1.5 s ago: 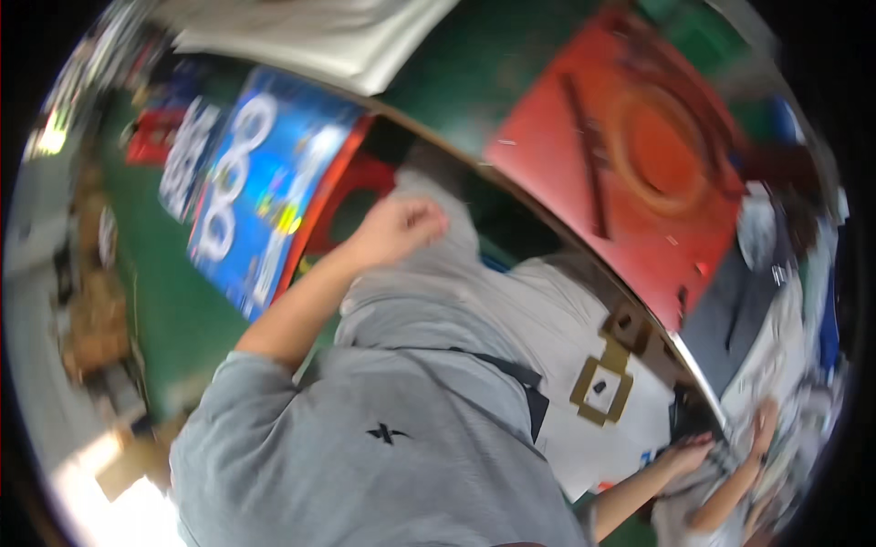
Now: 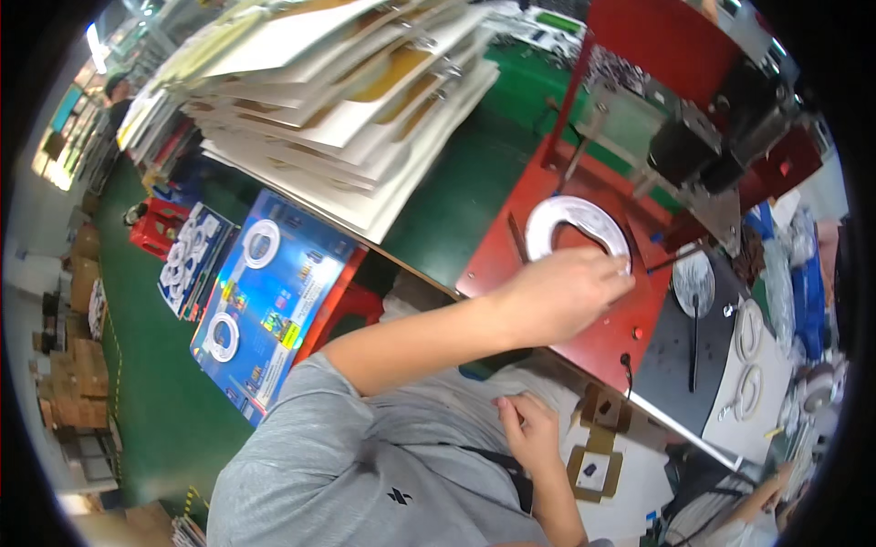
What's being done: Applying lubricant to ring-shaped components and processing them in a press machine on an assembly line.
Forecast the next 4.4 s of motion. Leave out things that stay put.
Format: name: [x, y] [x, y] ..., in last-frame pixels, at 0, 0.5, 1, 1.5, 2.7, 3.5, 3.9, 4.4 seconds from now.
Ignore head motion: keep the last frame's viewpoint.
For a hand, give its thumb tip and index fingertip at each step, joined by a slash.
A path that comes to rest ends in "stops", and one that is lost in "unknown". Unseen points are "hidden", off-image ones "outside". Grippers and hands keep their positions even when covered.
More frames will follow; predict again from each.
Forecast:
pale yellow toothed ring: hidden outside outside [534, 295] [573, 344] [556, 358] [597, 368] [613, 392]
black grease brush: [694, 345] [694, 345] [694, 345] [694, 345] [692, 329] [700, 314] [700, 343] [642, 368]
left hand: [598, 305]/[627, 279] [469, 116]/[478, 70] outside [455, 179]/[517, 150] [505, 341]/[523, 315] [488, 341]/[509, 311] [511, 316]/[549, 294] [543, 349]/[567, 320]
right hand: [499, 403]/[500, 407] [479, 389]/[481, 392] [470, 394]/[472, 395] [530, 399]/[525, 354] [692, 343]/[698, 343] [705, 329]/[707, 330] [704, 374]/[697, 365] [668, 403]/[677, 381]

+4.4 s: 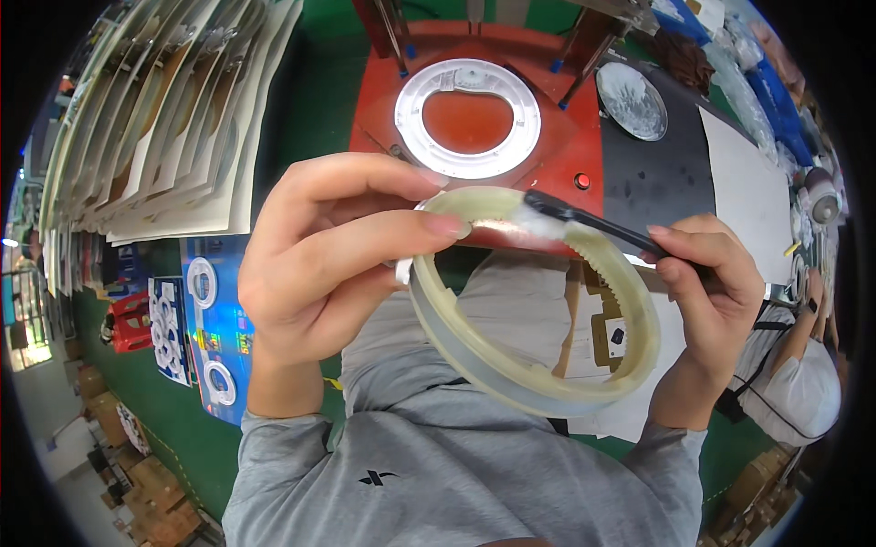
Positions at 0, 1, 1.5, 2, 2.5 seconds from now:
pale yellow toothed ring: [531, 301] [517, 317] [469, 268] [475, 167] [467, 96]
black grease brush: [606, 228] [623, 341] [658, 157] [665, 171] [665, 171]
left hand: [431, 266]/[430, 220] [445, 347]/[483, 341] [354, 262]/[368, 214] [408, 155]/[392, 131] [418, 113]/[407, 115]
right hand: [656, 265]/[656, 234] [692, 309]/[679, 299] [668, 182]/[675, 175] [502, 213]/[515, 176] [481, 154]/[484, 130]

